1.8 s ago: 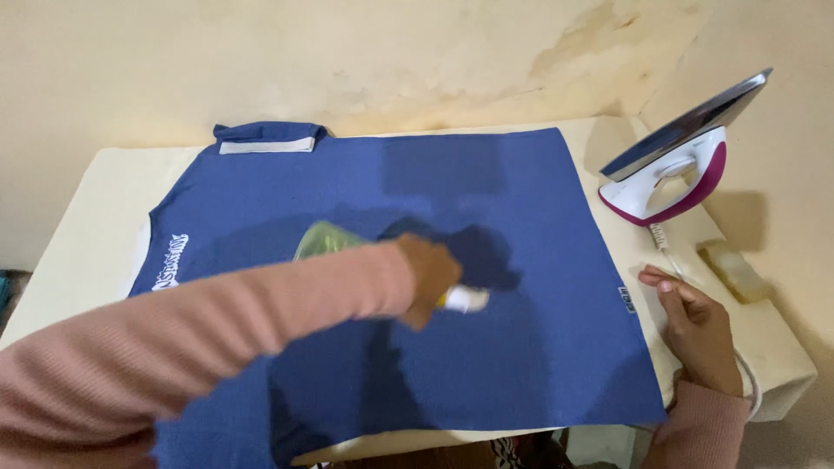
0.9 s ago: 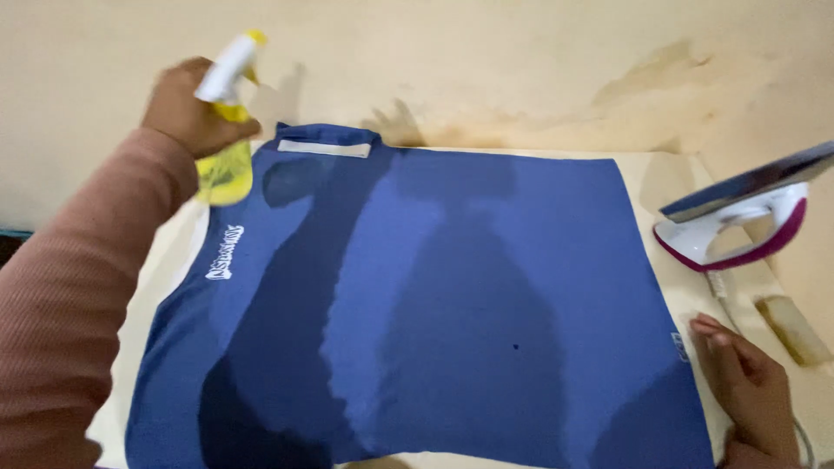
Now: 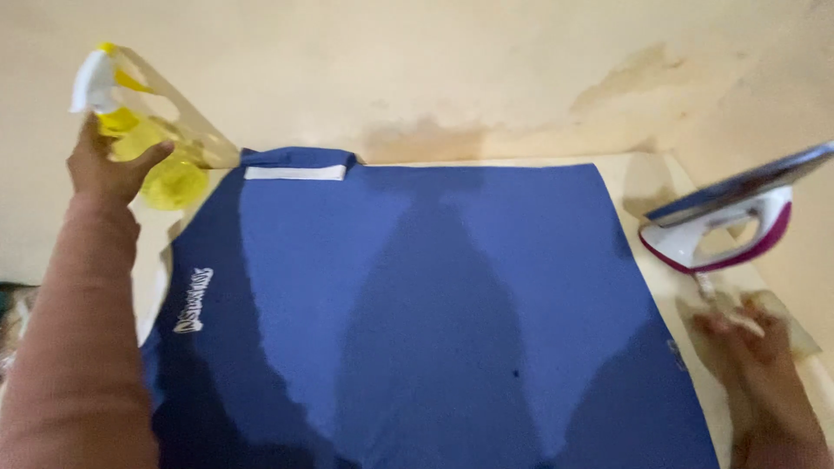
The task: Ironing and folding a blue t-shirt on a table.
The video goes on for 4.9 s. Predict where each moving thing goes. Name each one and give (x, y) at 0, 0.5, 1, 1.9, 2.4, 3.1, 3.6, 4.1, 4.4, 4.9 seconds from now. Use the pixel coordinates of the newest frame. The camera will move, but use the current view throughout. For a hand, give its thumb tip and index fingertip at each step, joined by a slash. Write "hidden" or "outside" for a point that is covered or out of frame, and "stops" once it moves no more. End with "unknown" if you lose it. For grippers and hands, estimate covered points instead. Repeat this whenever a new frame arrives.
white and magenta iron: (723, 219) (725, 215) (448, 312) (174, 393) (170, 390) (216, 357) outside (314, 437) outside (410, 466)
left hand: (171, 148)/(105, 111) (173, 315)/(125, 287) (114, 436)/(101, 443) outside outside outside outside (193, 418)/(154, 382) stops
right hand: (720, 321)/(736, 306) (725, 229)/(723, 219) (502, 232)/(523, 235) (143, 378)/(224, 338) (129, 389)/(214, 345) (203, 338)/(280, 312) outside/(319, 432) (333, 409)/(388, 373) outside/(400, 426) (412, 457)/(449, 402)

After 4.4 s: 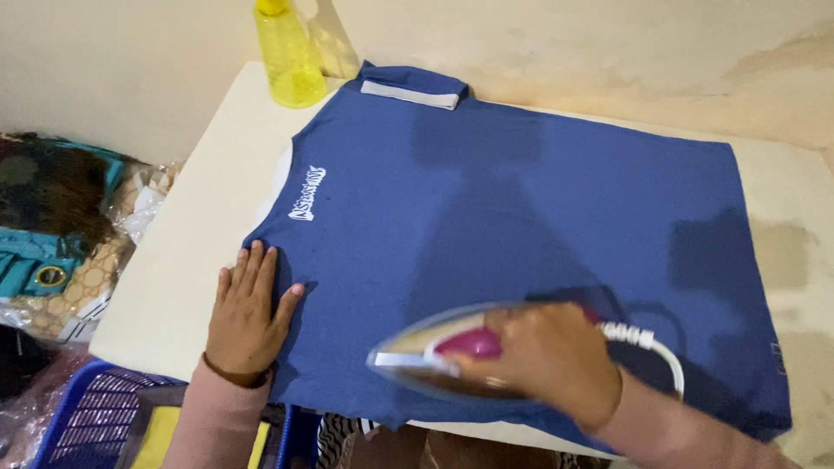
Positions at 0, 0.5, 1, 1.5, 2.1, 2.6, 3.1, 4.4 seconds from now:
white and magenta iron: (472, 354) (523, 348) (653, 293) (669, 393) (745, 419) (796, 316) (669, 300) (601, 266)
left hand: (297, 287)/(268, 249) (295, 287)/(267, 249) (297, 286)/(264, 245) (462, 358)/(462, 294) (445, 362)/(449, 293) (456, 363)/(483, 307) (519, 422)/(540, 413) (514, 415)/(541, 404)
right hand: (445, 372)/(488, 337) (501, 362)/(533, 331) (645, 271)/(674, 296) (671, 396)/(696, 377) (742, 428)/(766, 412) (803, 289)/outside (664, 288)/(706, 300) (598, 259)/(621, 249)

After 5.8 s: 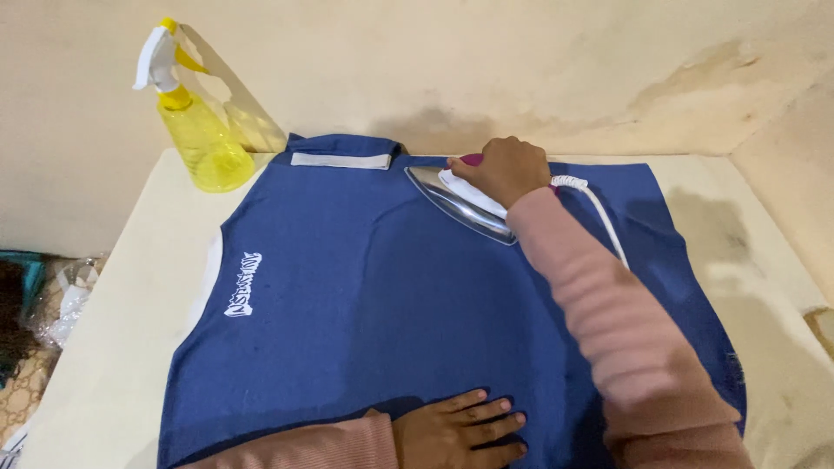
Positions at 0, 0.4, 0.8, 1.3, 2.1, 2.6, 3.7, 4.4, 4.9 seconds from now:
white and magenta iron: (469, 198) (402, 295) (403, 201) (348, 249) (320, 201) (357, 226) (320, 204) (324, 215) (521, 204)
left hand: outside/(516, 448) (487, 463)/(511, 424) (473, 418)/(471, 383) (257, 190)/(256, 190) (221, 167)/(231, 171) (265, 175)/(266, 175) (248, 204)/(235, 192) (242, 224)/(225, 219) (278, 207)/(258, 195)
right hand: (447, 166)/(493, 176) (384, 314)/(421, 279) (378, 176)/(423, 179) (313, 247)/(371, 230) (291, 165)/(337, 168) (326, 204)/(381, 197) (289, 180)/(333, 174) (291, 187)/(337, 186) (501, 169)/(546, 186)

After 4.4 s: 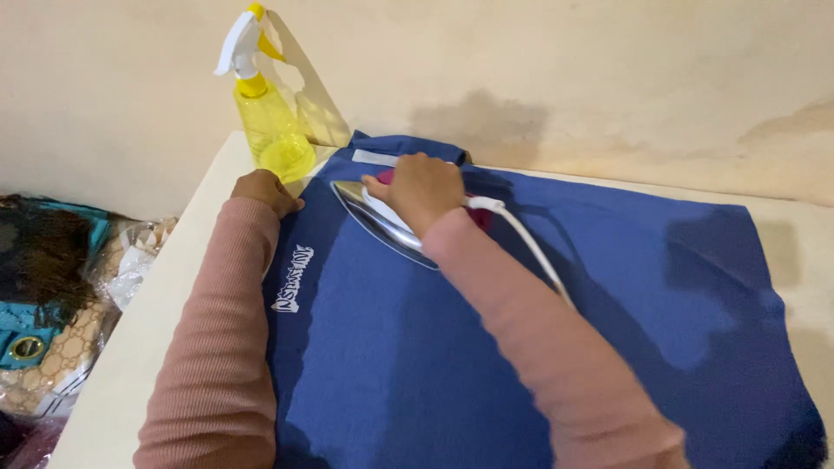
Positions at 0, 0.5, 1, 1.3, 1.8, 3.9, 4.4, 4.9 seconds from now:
white and magenta iron: (388, 215) (606, 232) (532, 351) (715, 294) (667, 409) outside stops
blue t-shirt: (482, 339) (482, 339) (482, 339) (482, 339) (482, 339) (492, 309) (464, 324) (466, 336)
left hand: (299, 208)/(283, 201) (338, 197)/(320, 181) (384, 195)/(371, 173) (381, 194)/(368, 171) (376, 189)/(361, 173) unknown
right hand: (361, 184)/(406, 187) (591, 193)/(638, 217) (509, 359)/(556, 344) (707, 262)/(736, 285) (653, 421)/(686, 388) outside outside outside

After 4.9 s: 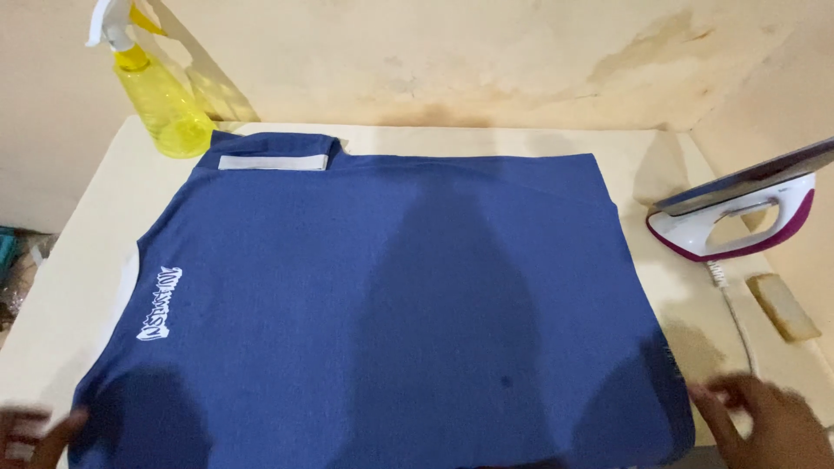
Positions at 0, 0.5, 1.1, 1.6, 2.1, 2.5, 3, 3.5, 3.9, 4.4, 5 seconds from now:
blue t-shirt: (384, 306) (407, 311) (401, 295) (404, 297) (405, 294) (411, 298) (408, 295) (416, 298) (415, 294) (395, 297) (390, 300)
left hand: (61, 401)/(36, 401) (341, 195)/(331, 183) (363, 172)/(358, 160) (359, 159)/(353, 156) (414, 165)/(415, 162) (477, 170)/(470, 164) (471, 163)/(471, 148) (507, 170)/(499, 155) (498, 162)/(493, 145) (315, 164)/(307, 159) (270, 137)/(271, 133)
right hand: (692, 397)/(715, 397) (603, 171)/(611, 173) (582, 166)/(596, 175) (586, 167)/(600, 179) (580, 167)/(591, 173) (577, 165)/(582, 172) (581, 162)/(584, 169) (577, 158)/(582, 175) (575, 163)/(589, 164) (476, 124)/(477, 120) (335, 167)/(325, 165)

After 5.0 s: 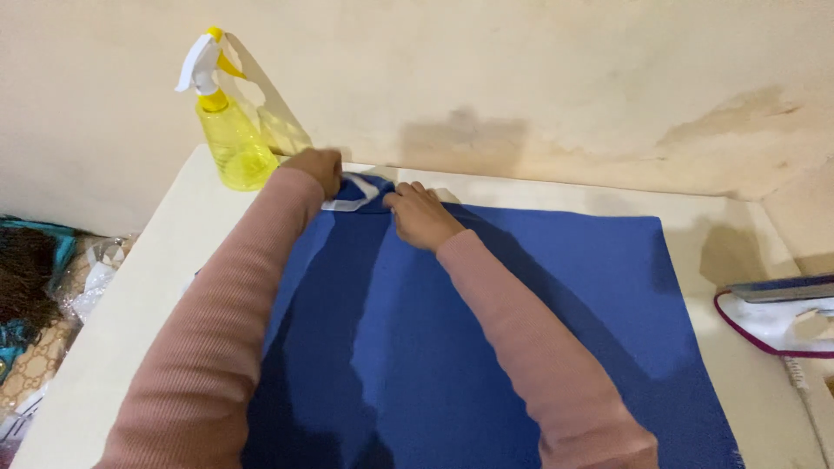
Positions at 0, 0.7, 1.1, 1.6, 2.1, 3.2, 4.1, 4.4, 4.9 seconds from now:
white and magenta iron: (784, 315) (784, 315) (784, 315) (784, 315) (784, 315) (784, 315) (784, 315) (821, 274) (591, 369)
blue t-shirt: (437, 352) (418, 352) (417, 353) (420, 348) (435, 341) stops
left hand: (335, 175)/(336, 170) (293, 219)/(294, 209) (287, 213)/(288, 210) (335, 216)/(341, 214) (371, 245)/(352, 213) (416, 236)/(410, 206) (412, 233)/(409, 192) (376, 262)/(371, 215) (334, 278)/(322, 227)
right hand: (397, 213)/(387, 209) (379, 212)/(380, 211) (383, 200)/(382, 207) (389, 194)/(383, 196) (393, 256)/(395, 221) (509, 245)/(508, 213) outside outside (607, 340)/(622, 348)

